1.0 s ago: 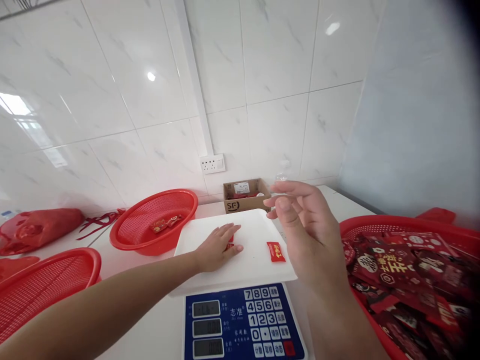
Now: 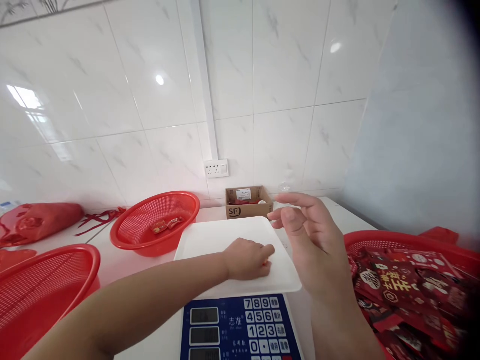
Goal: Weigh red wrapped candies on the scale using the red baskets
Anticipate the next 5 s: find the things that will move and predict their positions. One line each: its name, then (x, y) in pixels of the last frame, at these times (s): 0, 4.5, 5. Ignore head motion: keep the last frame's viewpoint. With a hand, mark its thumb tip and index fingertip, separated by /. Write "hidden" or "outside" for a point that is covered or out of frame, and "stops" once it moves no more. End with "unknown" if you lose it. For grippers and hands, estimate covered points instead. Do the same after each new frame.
small red plastic basket: (155, 222) (82, 245) (121, 228)
left hand: (268, 264)/(265, 258) (62, 206)/(53, 211) (118, 242)/(119, 244)

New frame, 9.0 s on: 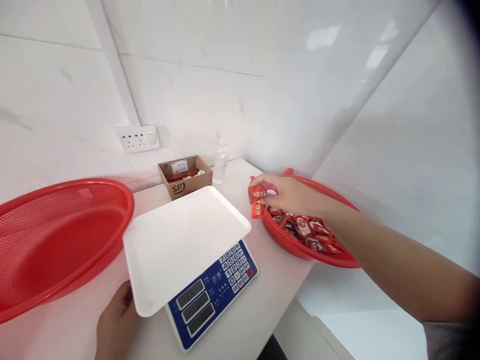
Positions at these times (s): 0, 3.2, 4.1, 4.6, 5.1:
flat orange-red candy packet: (257, 210) (176, 259) stops
red candy with pale print: hidden hidden (297, 193) (200, 202) (202, 200)
right hand: (266, 200)/(252, 189) (313, 215)/(313, 213) (292, 191)/(290, 194) (206, 207)/(198, 199) (205, 201)/(200, 194)

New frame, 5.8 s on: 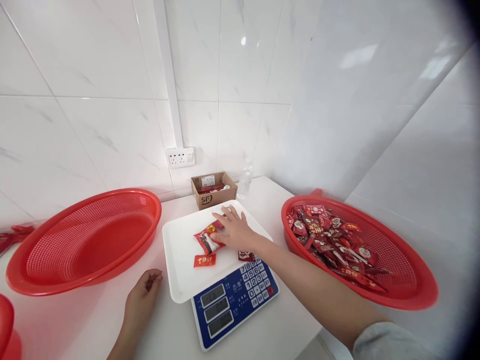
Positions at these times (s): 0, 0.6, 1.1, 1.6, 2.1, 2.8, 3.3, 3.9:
flat orange-red candy packet: (205, 260) (199, 274) (205, 268) (203, 273) (216, 266) (217, 260) stops
large red, yellow and white candy packet: (210, 238) (199, 247) (200, 246) (197, 250) (205, 243) stops
dark red candy with white label: (246, 255) hidden hidden hidden hidden (230, 257) stops
dark red wrapped candy: (250, 237) (250, 237) (232, 234) stops
left hand: (162, 275)/(161, 276) (162, 275)/(162, 277) (161, 276)/(162, 277) (161, 277)/(162, 279) (160, 278)/(162, 279) (159, 279)/(162, 280) (157, 281)/(159, 280) (153, 309)/(155, 307)
right hand: (209, 237)/(213, 216) (199, 275)/(199, 234) (226, 252)/(224, 224) (188, 276)/(190, 238) (204, 265)/(201, 231) (239, 243)/(235, 229) unknown

